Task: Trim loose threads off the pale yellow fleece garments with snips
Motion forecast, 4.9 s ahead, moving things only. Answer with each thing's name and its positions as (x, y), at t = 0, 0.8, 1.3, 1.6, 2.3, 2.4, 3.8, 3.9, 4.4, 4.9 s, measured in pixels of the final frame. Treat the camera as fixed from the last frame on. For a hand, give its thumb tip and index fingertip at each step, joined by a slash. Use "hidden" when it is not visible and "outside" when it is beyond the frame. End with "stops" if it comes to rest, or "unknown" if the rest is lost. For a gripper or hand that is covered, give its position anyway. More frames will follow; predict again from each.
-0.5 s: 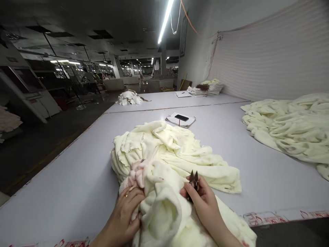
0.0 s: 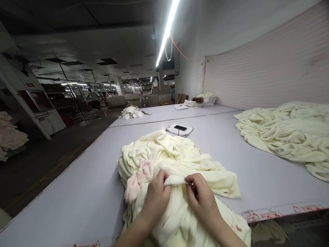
black thread snips: (191, 185) (177, 196) (182, 184) (177, 189) (186, 187) (182, 193) (218, 213) (212, 214) (204, 209) (200, 197)
bundle of pale yellow fleece garments: (170, 187) (167, 189) (166, 188) (166, 188) (165, 191) (165, 191) (172, 192) (173, 194) stops
left hand: (168, 187)/(171, 186) (157, 197)/(160, 190) (161, 187)/(168, 189) (161, 187)/(166, 184) (165, 190)/(168, 182) (165, 189)/(168, 184) (193, 200)/(197, 198) (187, 198)/(191, 199) (178, 208)/(183, 211) (181, 196)/(180, 187)
right hand: (188, 186)/(184, 185) (177, 197)/(172, 191) (182, 187)/(180, 183) (178, 190)/(174, 188) (182, 188)/(179, 185) (180, 195)/(176, 188) (210, 207)/(208, 207) (208, 211)/(206, 210) (202, 210)/(194, 207) (202, 200)/(200, 199)

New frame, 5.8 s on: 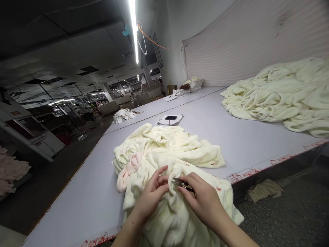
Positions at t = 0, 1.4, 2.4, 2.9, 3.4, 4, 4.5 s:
black thread snips: (184, 185) (198, 189) (189, 185) (187, 186) (189, 189) (187, 191) (200, 180)
left hand: (171, 185)/(169, 168) (179, 191)/(182, 194) (173, 185)/(177, 192) (168, 183)/(173, 183) (169, 192)/(172, 192) (163, 199)/(170, 201) (164, 197)/(169, 196)
right hand: (182, 184)/(179, 182) (196, 192)/(192, 189) (192, 188)/(189, 186) (182, 187)/(179, 185) (184, 191)/(181, 184) (177, 190)/(178, 195) (191, 180)/(192, 188)

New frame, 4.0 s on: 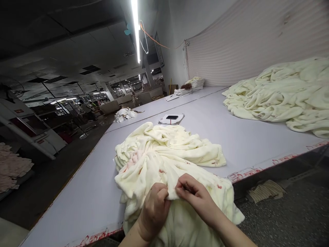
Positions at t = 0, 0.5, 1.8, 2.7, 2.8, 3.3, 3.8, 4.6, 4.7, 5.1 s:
black thread snips: (188, 188) (200, 178) (204, 196) (190, 197) (192, 195) (194, 187) (192, 190) (216, 189) (215, 193) (225, 189)
bundle of pale yellow fleece garments: (170, 178) (169, 177) (166, 179) (165, 179) (165, 179) (165, 179) (166, 179) (164, 177) (164, 177) (157, 179)
left hand: (163, 196)/(171, 198) (165, 193)/(169, 192) (184, 188)/(187, 189) (180, 188)/(182, 187) (180, 189)/(182, 187) (171, 189)/(178, 194) (173, 185)/(182, 188) (198, 193)/(202, 182) (192, 191)/(191, 194) (163, 190)/(168, 190)
right hand: (178, 187)/(178, 192) (191, 178)/(192, 186) (199, 195)/(195, 192) (188, 197)/(183, 188) (189, 195)/(183, 189) (198, 190)/(193, 184) (189, 191)/(184, 187) (207, 187)/(211, 192) (211, 190)/(214, 194) (223, 190)/(218, 179)

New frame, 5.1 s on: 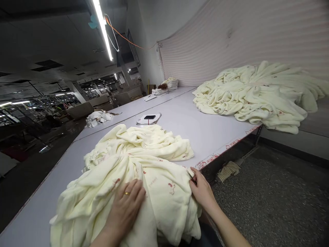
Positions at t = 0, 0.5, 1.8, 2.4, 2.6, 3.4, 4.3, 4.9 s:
black thread snips: (194, 179) (198, 188) (190, 197) (186, 199) (182, 194) (181, 190) (199, 174) (198, 182)
left hand: (137, 196)/(143, 194) (179, 188)/(182, 187) (169, 201)/(170, 187) (163, 185)/(167, 192) (163, 186)/(169, 191) (159, 185)/(169, 184) (136, 170)/(145, 169) (117, 183)/(112, 188)
right hand: (192, 181)/(189, 171) (189, 189)/(185, 183) (184, 196)/(178, 195) (180, 204)/(178, 198) (178, 194)/(174, 189) (176, 191)/(172, 188) (192, 177)/(197, 176) (193, 184)/(190, 181)

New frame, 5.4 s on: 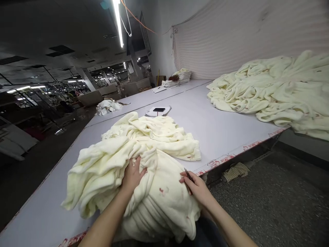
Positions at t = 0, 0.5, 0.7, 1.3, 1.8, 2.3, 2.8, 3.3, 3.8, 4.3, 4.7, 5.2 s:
black thread snips: (189, 176) (181, 193) (180, 178) (178, 180) (175, 166) (171, 173) (176, 171) (174, 175) (177, 156) (169, 146) (165, 178) (164, 169)
bundle of pale yellow fleece garments: (141, 172) (141, 164) (140, 166) (139, 167) (141, 168) (141, 166) (141, 166) (142, 166) (141, 165) (139, 161) (136, 164) (135, 164)
right hand: (184, 176)/(181, 175) (179, 194)/(171, 186) (177, 182)/(173, 183) (178, 181)/(174, 179) (178, 168)/(174, 165) (172, 175)/(168, 172) (173, 174)/(169, 172) (172, 177)/(170, 175) (173, 158)/(172, 159) (164, 148)/(164, 149) (161, 175)/(160, 173) (158, 170)/(159, 173)

